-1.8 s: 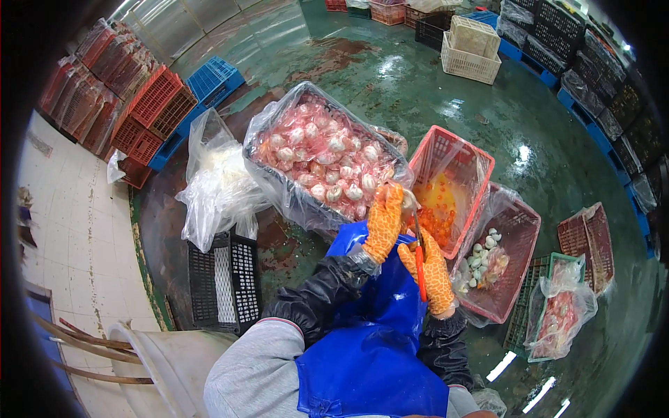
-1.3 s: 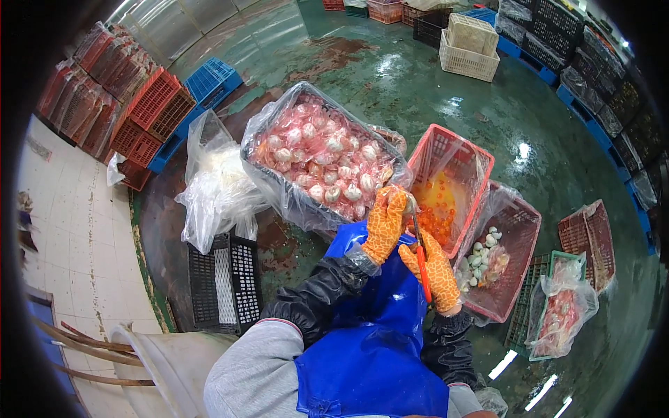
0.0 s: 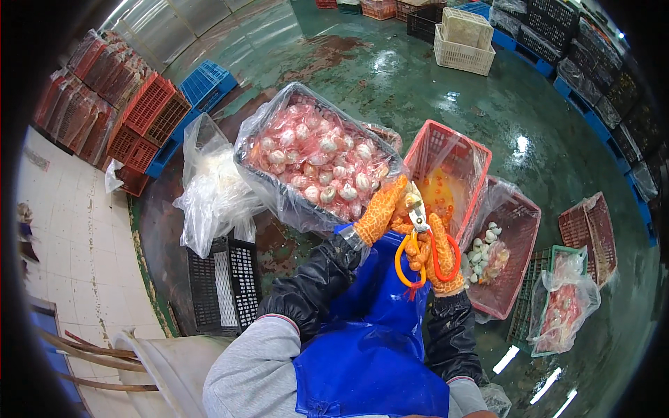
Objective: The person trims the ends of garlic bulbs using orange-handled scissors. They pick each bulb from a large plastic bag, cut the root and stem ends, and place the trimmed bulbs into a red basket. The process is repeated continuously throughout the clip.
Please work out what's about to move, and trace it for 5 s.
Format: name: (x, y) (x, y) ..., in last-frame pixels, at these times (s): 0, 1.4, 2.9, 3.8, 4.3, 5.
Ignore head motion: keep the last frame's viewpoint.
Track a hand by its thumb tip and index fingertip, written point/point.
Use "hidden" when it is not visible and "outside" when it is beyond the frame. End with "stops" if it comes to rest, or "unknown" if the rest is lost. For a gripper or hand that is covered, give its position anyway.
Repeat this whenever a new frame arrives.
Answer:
orange-handled scissors: (422, 235) (443, 236) (434, 242) (422, 242) (419, 240) (425, 237)
plastic-wrapped white bulb: hidden (355, 174) (398, 201) (406, 205) (408, 195) (409, 192)
left hand: (405, 186)/(411, 189) (319, 169)/(331, 167) (386, 196)/(394, 204) (396, 191)/(405, 208) (399, 189)/(406, 192) (406, 189)/(410, 199)
right hand: (440, 218)/(405, 230) (432, 233)/(445, 212) (418, 241)/(426, 224) (415, 245)/(409, 243) (436, 226)/(401, 236) (420, 231)/(417, 251)

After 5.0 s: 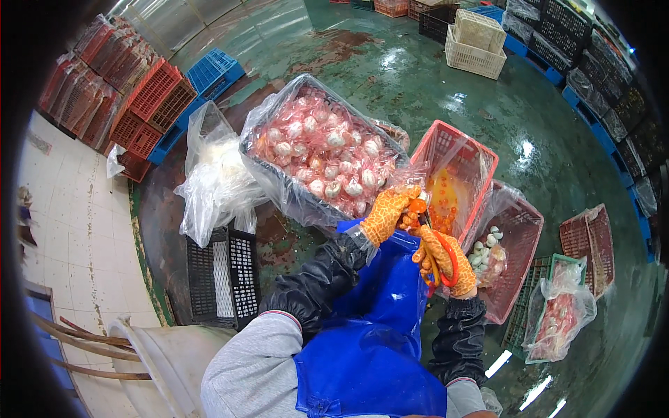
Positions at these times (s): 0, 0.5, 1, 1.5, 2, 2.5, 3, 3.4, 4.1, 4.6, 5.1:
orange-handled scissors: (431, 238) (430, 224) (471, 267) (464, 292) (464, 286) (464, 264) (447, 219) (440, 222) (418, 244) (426, 244) (429, 234)
plastic-wrapped white bulb: (416, 192) (415, 178) (500, 228) hidden hidden hidden hidden hidden hidden hidden hidden
plastic-wrapped white bulb: hidden hidden hidden hidden hidden (351, 159) (412, 214) (416, 201) (415, 193) (417, 201) (415, 187)
left hand: (413, 188)/(417, 199) (423, 177)/(421, 184) (489, 211)/(482, 201) (341, 135)/(325, 116) (336, 152)/(323, 138) (330, 157)/(330, 155) (391, 198)/(406, 194) (418, 209)/(423, 213) (405, 193)/(406, 191) (408, 188)/(415, 217) (419, 186)/(411, 185)
right hand: (426, 232)/(421, 252) (424, 212)/(416, 221) (473, 255)/(470, 243) (463, 290)/(468, 278) (462, 283)/(466, 269) (459, 253)/(474, 236) (431, 220)/(437, 208) (429, 222)/(438, 209) (400, 249)/(412, 236) (425, 244)/(416, 258) (443, 210)/(416, 224)

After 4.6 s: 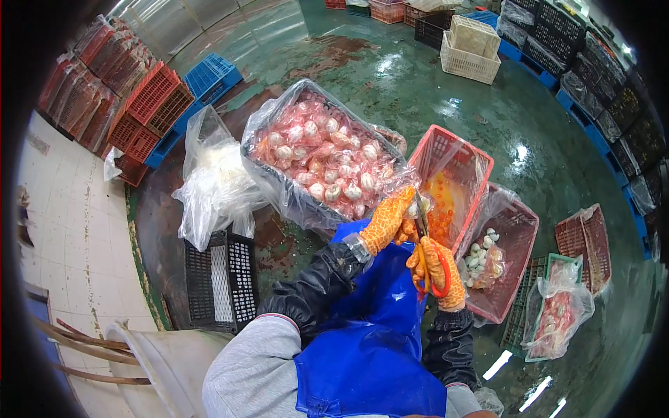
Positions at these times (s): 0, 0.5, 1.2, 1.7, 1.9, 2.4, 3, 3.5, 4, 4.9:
orange-handled scissors: (425, 243) (427, 235) (468, 287) (466, 264) (432, 232) (456, 233) (419, 249) (422, 247) (425, 243) (463, 273)
plastic-wrapped white bulb: (416, 203) (413, 189) hidden hidden hidden hidden hidden hidden hidden hidden
plastic-wrapped white bulb: hidden hidden hidden (367, 167) (397, 189) (426, 222) (397, 194) (415, 200) (411, 193) hidden
left hand: (407, 190)/(414, 218) (417, 189)/(409, 188) (336, 153)/(317, 134) (334, 159)/(339, 155) (364, 177)/(370, 173) (397, 195)/(419, 205) (380, 185)/(396, 201) (405, 202)/(407, 204) (404, 192)/(413, 193) (408, 194)/(394, 174)
right hand: (425, 244)/(416, 258) (441, 211)/(415, 225) (467, 280)/(467, 268) (460, 251)/(470, 235) (433, 230)/(449, 207) (442, 230)/(445, 226) (401, 253)/(422, 232) (403, 247)/(416, 227) (440, 235)/(408, 240) (468, 266)/(466, 253)

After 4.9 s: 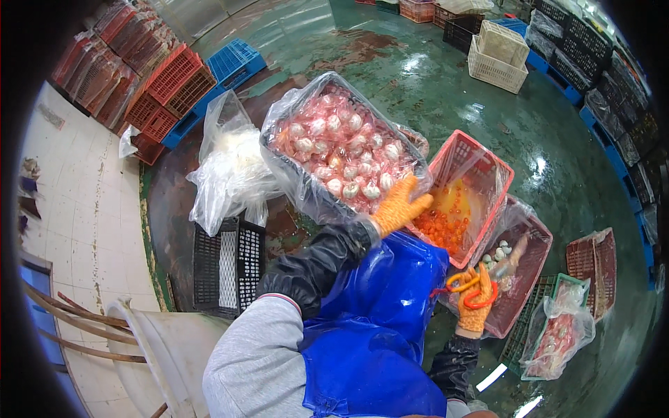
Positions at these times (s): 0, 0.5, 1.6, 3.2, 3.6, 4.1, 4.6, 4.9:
orange-handled scissors: (474, 284) (469, 305) (456, 239) (443, 245) (448, 254) (463, 303) (470, 296) (467, 265)
plastic-wrapped white bulb: hidden (366, 184) (435, 233) (434, 198) (435, 197) hidden hidden hidden
plastic-wrapped white bulb: hidden hidden hidden hidden hidden hidden (363, 165) (414, 188)
left hand: (427, 199)/(415, 176) (364, 158)/(360, 155) (440, 235)/(438, 248) (429, 196)/(435, 201) (446, 202)/(435, 198) (393, 194)/(399, 179) (352, 168)/(347, 167) (392, 192)/(386, 190)
right hand: (479, 278)/(479, 265) (475, 298)/(476, 287) (440, 241)/(453, 224) (465, 232)/(432, 239) (459, 230)/(438, 236) (462, 299)/(467, 287) (477, 289)/(476, 278) (464, 254)/(485, 236)

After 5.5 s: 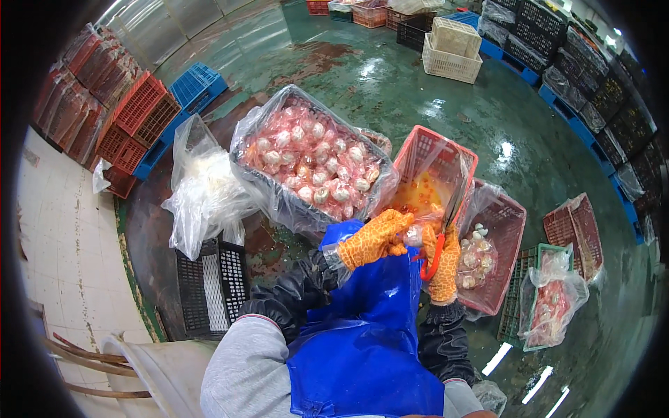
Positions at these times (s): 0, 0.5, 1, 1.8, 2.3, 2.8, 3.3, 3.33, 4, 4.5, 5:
orange-handled scissors: (442, 232) (436, 231) (428, 242) (414, 244) (415, 253) (419, 250) (417, 251) (417, 252) (416, 249) (418, 241) (422, 233)
plastic-wrapped white bulb: (415, 233) (412, 228) (387, 190) (399, 196) (376, 188) (398, 205) (384, 189) (386, 190) (404, 200) (403, 191) (396, 187)
left hand: (404, 217)/(406, 223) (418, 233)/(411, 229) (376, 185)/(389, 203) (386, 193)/(398, 210) (359, 182)/(382, 196) (388, 198)/(400, 222) (371, 184)/(396, 201) (372, 185)/(397, 202) (392, 197)/(403, 215) (396, 190)/(402, 206) (392, 186)/(401, 191)
right hand: (426, 234)/(434, 219) (424, 233)/(426, 226) (413, 243)/(426, 226) (397, 249)/(410, 229) (399, 259)/(415, 238) (402, 255)/(422, 231) (402, 257)/(420, 236) (401, 258)/(419, 235) (401, 251)/(410, 234) (404, 240)/(406, 233) (435, 220)/(407, 231)

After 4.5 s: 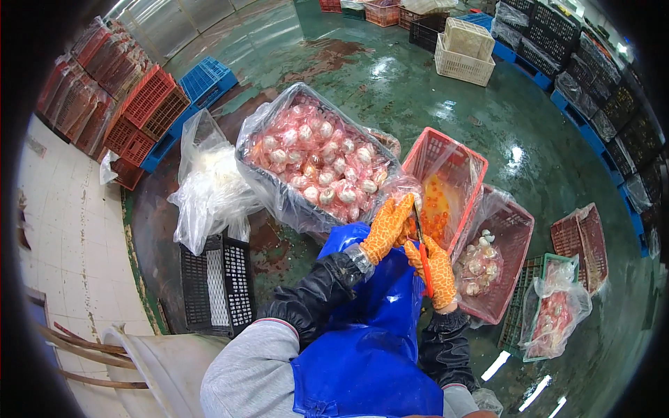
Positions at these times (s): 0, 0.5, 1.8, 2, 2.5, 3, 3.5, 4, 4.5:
orange-handled scissors: (422, 248) (427, 240) (461, 305) (458, 296) (462, 302) (446, 275) (390, 215) (433, 229) (433, 240)
plastic-wrapped white bulb: hidden hidden hidden hidden hidden (330, 172) (376, 183) (405, 218) (387, 199)
left hand: (403, 195)/(409, 211) (398, 190)/(408, 196) (295, 146)/(272, 127) (298, 133)/(271, 126) (292, 142)/(288, 144) (303, 165)/(309, 164) (346, 176)/(368, 168) (405, 217)/(411, 212) (379, 193)/(390, 200)
right hand: (408, 247)/(411, 240) (441, 227)/(412, 238) (469, 298)/(467, 287) (472, 286)/(464, 276) (476, 290)/(470, 282) (453, 259)/(446, 251) (391, 221)/(406, 200) (420, 231)/(428, 218) (422, 239)/(426, 222)

